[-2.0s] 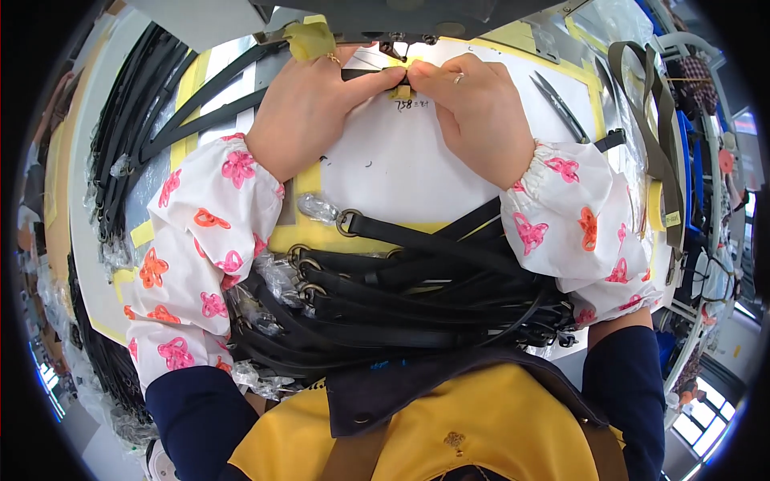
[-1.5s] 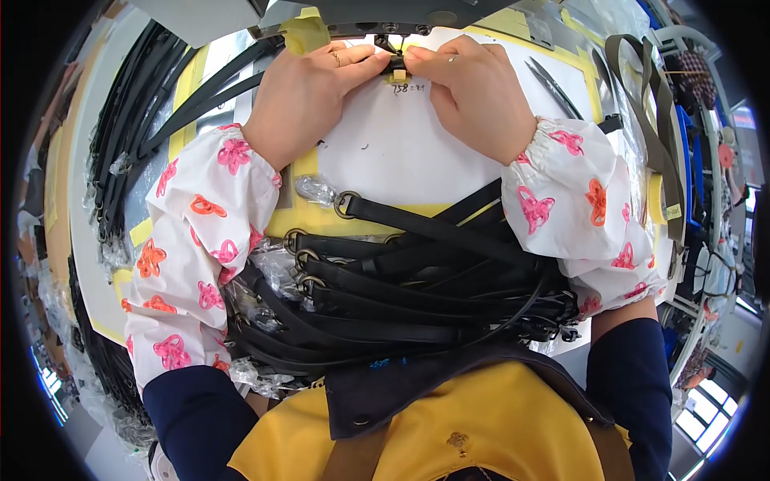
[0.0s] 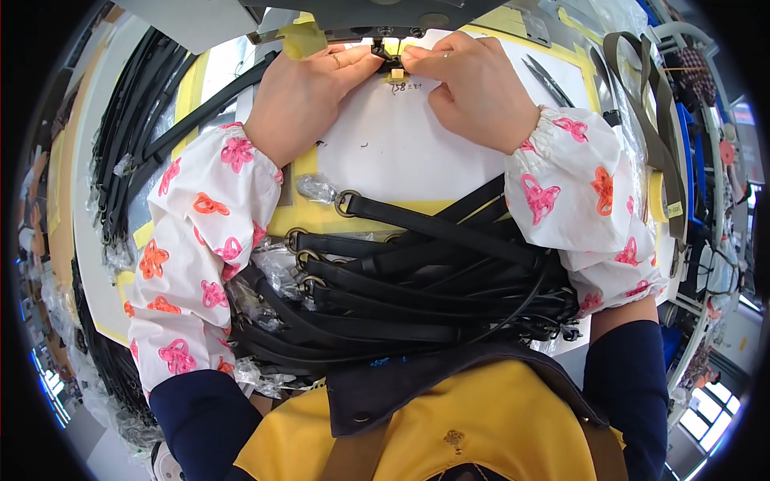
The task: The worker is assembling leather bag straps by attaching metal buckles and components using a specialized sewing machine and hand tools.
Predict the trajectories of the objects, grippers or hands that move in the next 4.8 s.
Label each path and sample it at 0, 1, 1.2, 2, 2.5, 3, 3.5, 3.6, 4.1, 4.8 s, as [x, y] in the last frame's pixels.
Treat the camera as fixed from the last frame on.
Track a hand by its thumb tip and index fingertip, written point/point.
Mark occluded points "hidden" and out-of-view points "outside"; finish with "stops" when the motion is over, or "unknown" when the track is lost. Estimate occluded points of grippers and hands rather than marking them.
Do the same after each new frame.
black leather strap with buckle: [220, 99] [213, 105] [214, 103] [212, 102] [214, 103] [214, 105] [211, 102] [209, 101] [205, 118] [214, 86]
left hand: [345, 75]/[371, 56] [353, 86]/[376, 57] [350, 83]/[375, 56] [348, 76]/[370, 54] [345, 81]/[376, 56] [347, 91]/[377, 61] [343, 85]/[373, 57] [345, 84]/[372, 57] [345, 93]/[366, 63] [225, 83]/[227, 42]
right hand: [450, 85]/[412, 64] [451, 90]/[412, 70] [451, 87]/[412, 67] [445, 83]/[411, 61] [439, 91]/[424, 82] [449, 98]/[417, 75] [448, 93]/[418, 74] [447, 92]/[418, 71] [418, 77]/[419, 74] [453, 253]/[465, 216]

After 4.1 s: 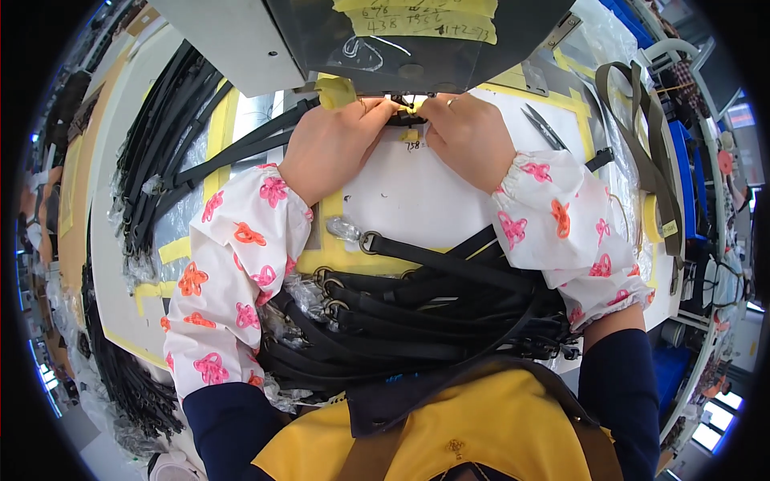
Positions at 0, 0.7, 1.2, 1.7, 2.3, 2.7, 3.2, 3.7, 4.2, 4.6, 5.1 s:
black leather strap with buckle: [247, 149] [253, 121] [218, 148] stops
black leather strap with buckle: [472, 267] [459, 264] [431, 275] [334, 213] [324, 195] [275, 175] [276, 191] [253, 200] [253, 204] [257, 196] [262, 191]
left hand: [368, 136]/[387, 109] [260, 117]/[263, 79] [369, 286]/[377, 238] [214, 204]/[213, 196] [295, 124]/[295, 92] [383, 178]/[386, 157] [392, 195]/[398, 182] [394, 174]/[390, 186] [387, 179]/[385, 188] [410, 181]/[398, 196] [398, 215]/[401, 211]
right hand: [432, 124]/[433, 121] [462, 281]/[472, 248] [463, 300]/[466, 264] [428, 236]/[424, 238] [422, 230]/[390, 187] [422, 203]/[425, 169] [409, 205]/[414, 178] [413, 191]/[410, 173] [409, 204]/[408, 189] [400, 201]/[417, 174] [415, 218]/[423, 208]

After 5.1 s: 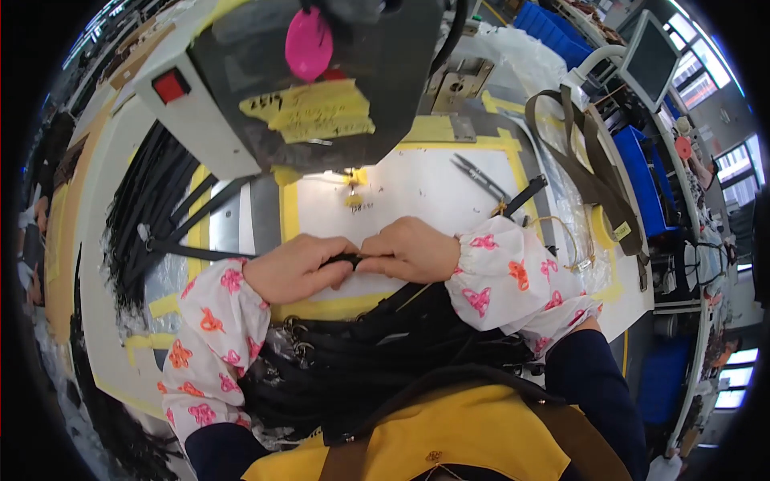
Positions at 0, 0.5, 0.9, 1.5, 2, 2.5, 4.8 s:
black leather strap with buckle: [235, 256] [241, 221] [242, 212] [238, 212] [237, 214] [240, 213] [230, 203]
left hand: [347, 269]/[352, 266] [347, 202]/[347, 187] [348, 198]/[354, 182] [330, 190]/[345, 179] [329, 201]/[352, 185] [326, 205]/[345, 185] [325, 195]/[337, 178]
right hand: [364, 271]/[371, 261] [366, 187]/[381, 193] [367, 180]/[379, 185] [365, 180]/[385, 194] [388, 199]/[364, 184] [387, 201]/[366, 187] [389, 187]/[374, 180]

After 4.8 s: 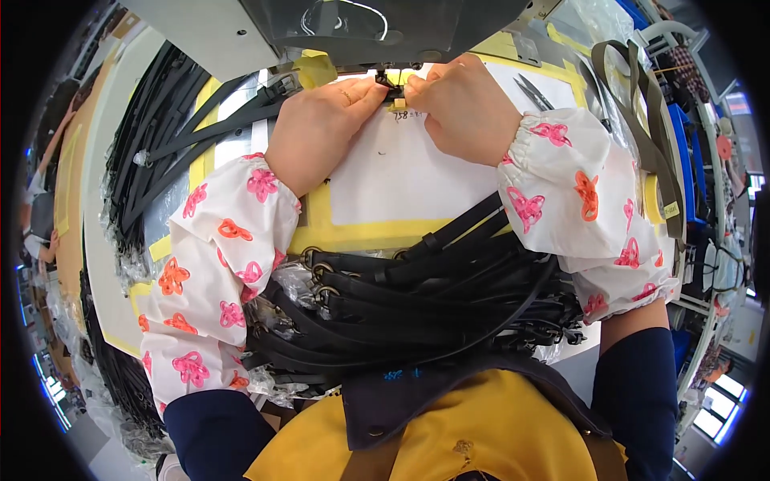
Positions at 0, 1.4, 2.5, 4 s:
black leather strap with buckle: [241, 119] [241, 116] [235, 123] [194, 222]
left hand: [361, 108]/[378, 89] [366, 106]/[376, 88] [365, 110]/[376, 89] [304, 184]/[298, 170]
right hand: [440, 106]/[422, 95] [426, 115]/[430, 106] [427, 122]/[431, 116] [350, 182]/[347, 173]

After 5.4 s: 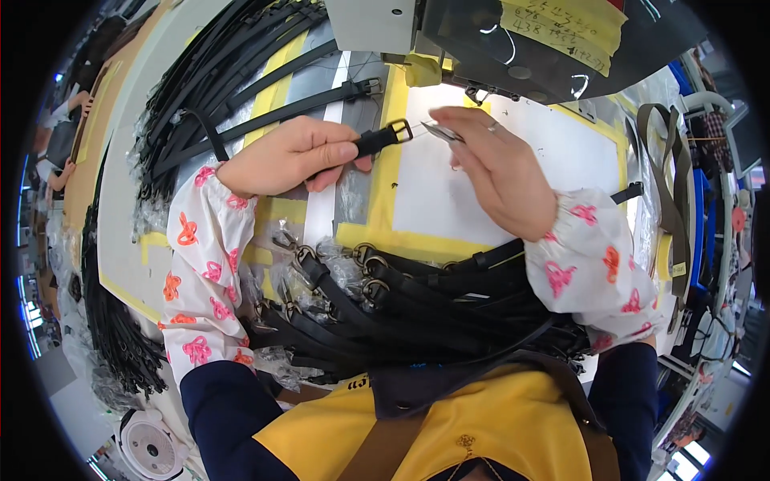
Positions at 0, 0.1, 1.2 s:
black leather strap with buckle: [231, 164] [228, 162] [296, 69]
metal thread snips: [450, 135] [438, 122] [553, 205]
left hand: [357, 150]/[361, 174] [351, 161]/[354, 182] [272, 80]/[264, 48]
right hand: [469, 146]/[453, 127] [447, 140]/[430, 122] [538, 214]/[544, 183]

